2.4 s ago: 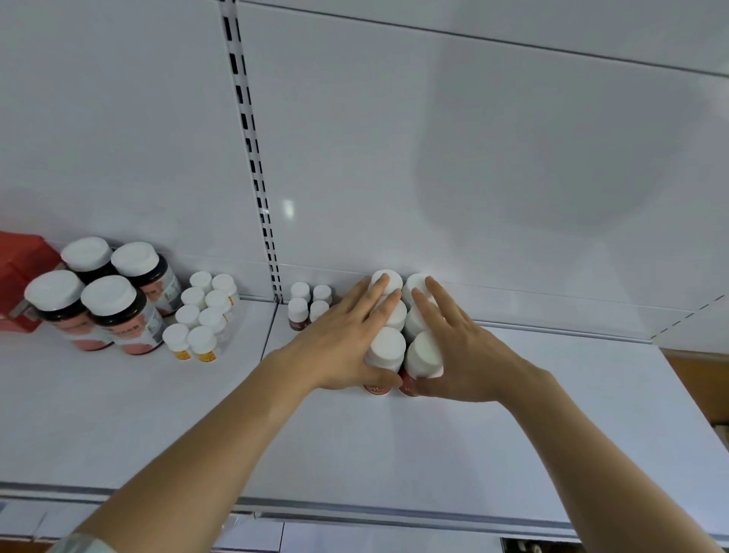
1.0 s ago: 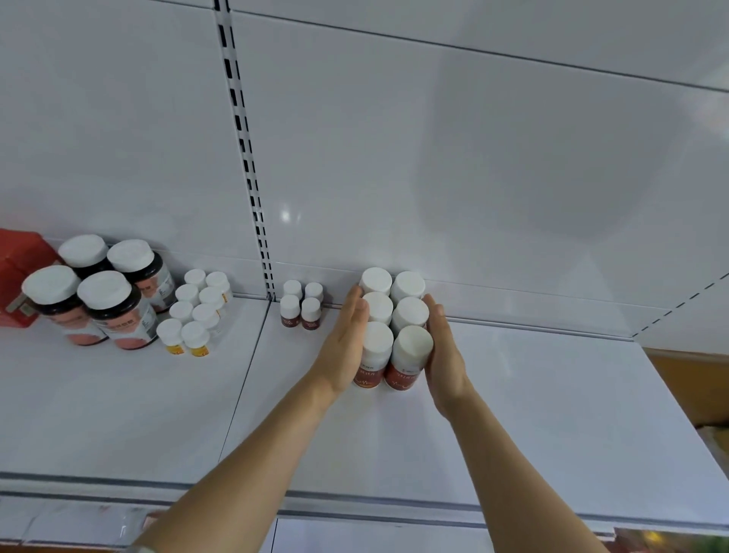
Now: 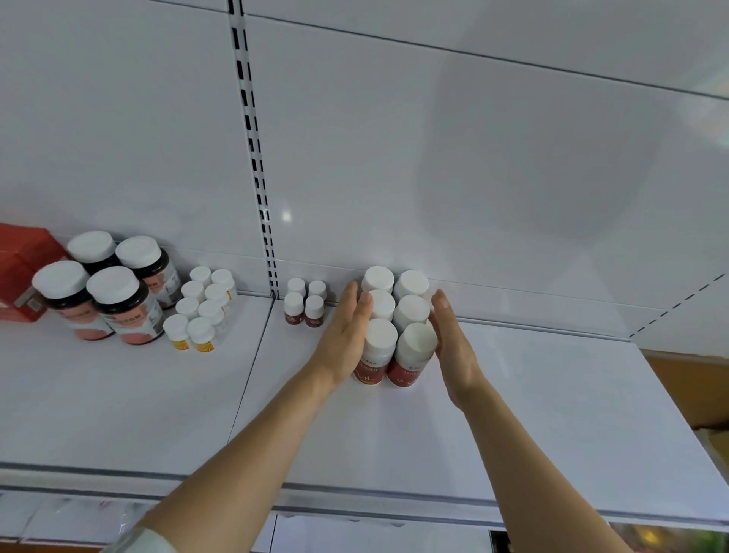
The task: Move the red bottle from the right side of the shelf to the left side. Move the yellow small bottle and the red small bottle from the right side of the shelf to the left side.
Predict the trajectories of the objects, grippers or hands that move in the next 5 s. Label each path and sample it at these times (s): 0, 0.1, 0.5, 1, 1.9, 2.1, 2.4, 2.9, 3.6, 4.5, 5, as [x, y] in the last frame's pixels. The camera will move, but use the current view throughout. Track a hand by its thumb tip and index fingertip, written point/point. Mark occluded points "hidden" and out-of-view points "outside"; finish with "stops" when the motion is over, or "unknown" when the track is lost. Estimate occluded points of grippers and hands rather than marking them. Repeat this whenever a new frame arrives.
four tiny red bottles: [305, 302] [305, 302] [305, 302] [298, 300] [307, 299] [307, 299] [306, 300] [287, 298] stops
eight small yellow-label bottles: [202, 308] [202, 308] [202, 308] [202, 308] [202, 308] [202, 308] [202, 308] [202, 308] [202, 308] [214, 284] [234, 294]
left hand: [368, 292]/[359, 277] [365, 290]/[353, 274] [302, 295]/[299, 274] [281, 311]/[280, 278] [294, 310]/[295, 294] [294, 310]/[295, 293] [295, 310]/[294, 287] [261, 296]/[260, 266] [179, 323]/[177, 290] [203, 283]/[203, 272] [215, 289]/[221, 272]
right hand: [433, 296]/[422, 291] [436, 292]/[438, 283] [381, 288]/[392, 252] [313, 328]/[331, 286] [312, 312]/[326, 283] [312, 313]/[326, 285] [309, 318]/[326, 285] [294, 305]/[301, 270] [198, 301]/[217, 279] [216, 275]/[230, 278] [230, 274]/[238, 285]

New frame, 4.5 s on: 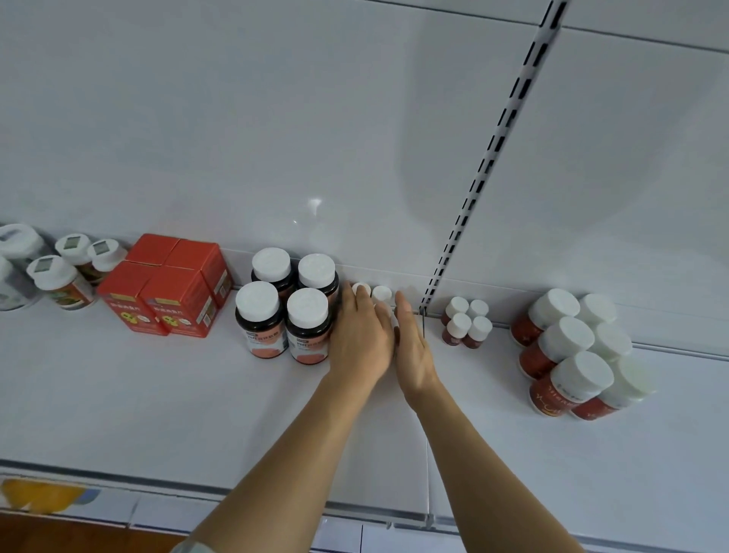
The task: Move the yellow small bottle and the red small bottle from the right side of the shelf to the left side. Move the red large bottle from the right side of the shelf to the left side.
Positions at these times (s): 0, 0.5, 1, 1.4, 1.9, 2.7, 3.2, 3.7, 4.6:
eight small yellow-label bottles: [375, 302] [397, 313] [402, 328] stops
left hand: [374, 302]/[362, 289] [387, 309]/[382, 290] [388, 315]/[383, 290] [391, 361]/[390, 297] [389, 362]/[387, 299] [381, 365]/[387, 301] [392, 347]/[388, 284] [259, 324]/[238, 274] [278, 345]/[264, 282]
right hand: [398, 297]/[386, 295] [411, 296]/[391, 302] [423, 318]/[431, 292] [410, 375]/[412, 307] [408, 372]/[412, 310] [404, 370]/[411, 308] [404, 362]/[415, 303] [317, 365]/[355, 294] [293, 347]/[312, 292]

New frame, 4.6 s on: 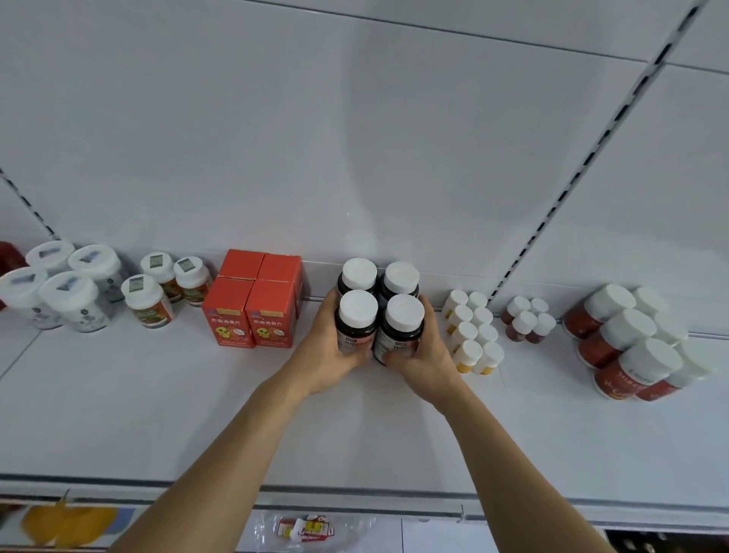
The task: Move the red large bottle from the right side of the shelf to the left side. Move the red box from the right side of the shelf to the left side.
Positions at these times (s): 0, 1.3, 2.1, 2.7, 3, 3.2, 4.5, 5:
four bright red cartons: [254, 298] [254, 298] [254, 298] [264, 296] [272, 297] [273, 296] [273, 295] [259, 293]
left hand: [373, 350]/[352, 290] [370, 337]/[368, 270] [349, 316]/[330, 249] [235, 329]/[218, 256] [241, 325]/[231, 259] [240, 322]/[231, 258] [244, 318]/[238, 255] [230, 315]/[221, 234]
right hand: [386, 350]/[402, 297] [393, 346]/[391, 272] [357, 322]/[362, 268] [262, 332]/[282, 271] [258, 332]/[285, 272] [264, 330]/[286, 272] [250, 321]/[280, 265] [232, 319]/[262, 258]

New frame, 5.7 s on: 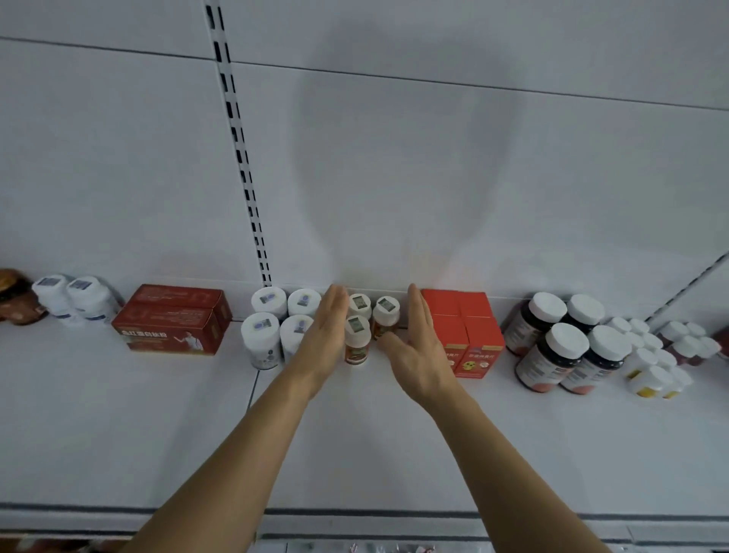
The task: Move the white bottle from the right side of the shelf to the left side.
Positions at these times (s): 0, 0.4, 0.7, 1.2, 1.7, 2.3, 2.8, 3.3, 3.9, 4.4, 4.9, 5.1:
left hand: [345, 287]/[353, 286] [343, 288]/[362, 296] [340, 299]/[369, 304] [343, 300]/[373, 311] [346, 300]/[376, 311] [346, 298]/[365, 303] [343, 304]/[369, 310] [337, 334]/[358, 334] [336, 344]/[349, 347] [241, 302]/[253, 292] [257, 309]/[266, 294] [259, 305]/[262, 294]
right hand: [383, 335]/[407, 287] [397, 299]/[402, 294] [395, 301]/[394, 304] [394, 306]/[394, 306] [390, 302]/[392, 305] [391, 306]/[402, 302] [391, 313]/[395, 306] [358, 369]/[346, 360] [361, 354]/[352, 356] [306, 312]/[328, 301] [299, 298]/[312, 297] [297, 303]/[315, 294]

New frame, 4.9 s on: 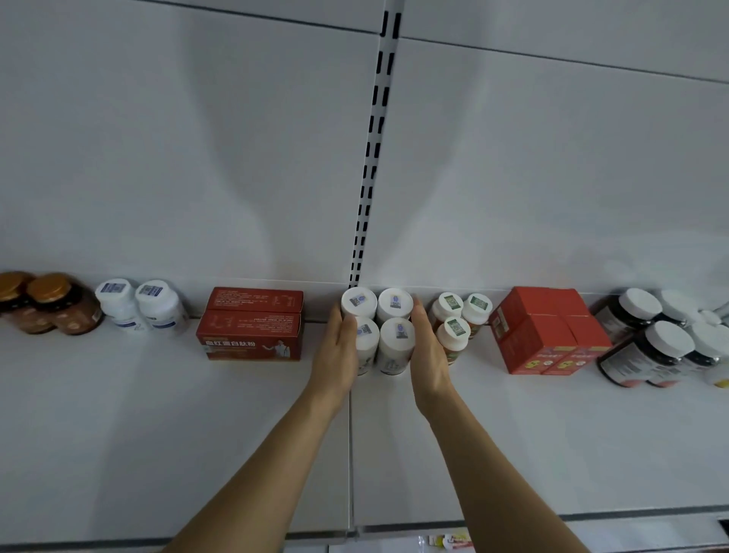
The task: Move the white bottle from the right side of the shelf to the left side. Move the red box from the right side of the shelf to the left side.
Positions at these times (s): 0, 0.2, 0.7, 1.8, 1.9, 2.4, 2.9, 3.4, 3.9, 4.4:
left hand: [352, 313]/[354, 295] [359, 310]/[348, 295] [369, 356]/[366, 299] [247, 329]/[216, 284] [240, 333]/[216, 292] [229, 343]/[221, 292] [233, 344]/[217, 290] [223, 345]/[234, 296] [211, 340]/[201, 291] [115, 329]/[107, 288]
right hand: [409, 302]/[402, 297] [402, 307]/[406, 293] [393, 364]/[390, 298] [280, 344]/[311, 274] [267, 346]/[307, 281] [268, 359]/[285, 296] [275, 357]/[294, 299] [290, 361]/[278, 307] [244, 352]/[254, 289] [128, 335]/[164, 271]

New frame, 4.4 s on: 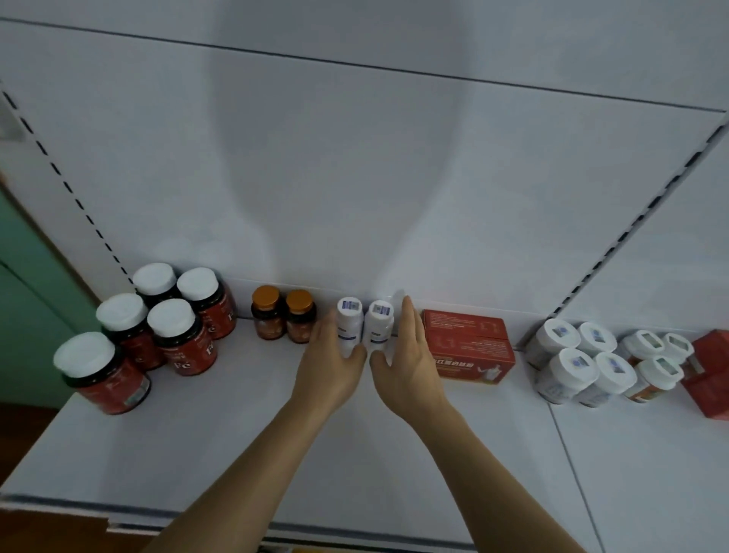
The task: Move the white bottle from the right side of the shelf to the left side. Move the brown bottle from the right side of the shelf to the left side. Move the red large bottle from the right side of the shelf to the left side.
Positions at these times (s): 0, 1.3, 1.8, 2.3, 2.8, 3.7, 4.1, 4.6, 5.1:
two brown bottles with orange caps: [285, 314] [285, 314] [285, 314] [285, 314] [288, 313] [295, 315] [291, 313] [302, 314] [302, 314]
left hand: [360, 343]/[350, 306] [346, 329]/[349, 299] [339, 328]/[335, 288] [281, 341]/[252, 291] [269, 334]/[251, 282] [257, 334]/[261, 285] [258, 326]/[247, 276] [100, 239]/[108, 222] [122, 277]/[152, 275]
right hand: [377, 349]/[406, 295] [386, 340]/[381, 313] [385, 337]/[389, 298] [297, 342]/[319, 288] [285, 351]/[312, 292] [306, 335]/[300, 299] [282, 321]/[292, 287] [188, 303]/[229, 267] [160, 282]/[216, 279]

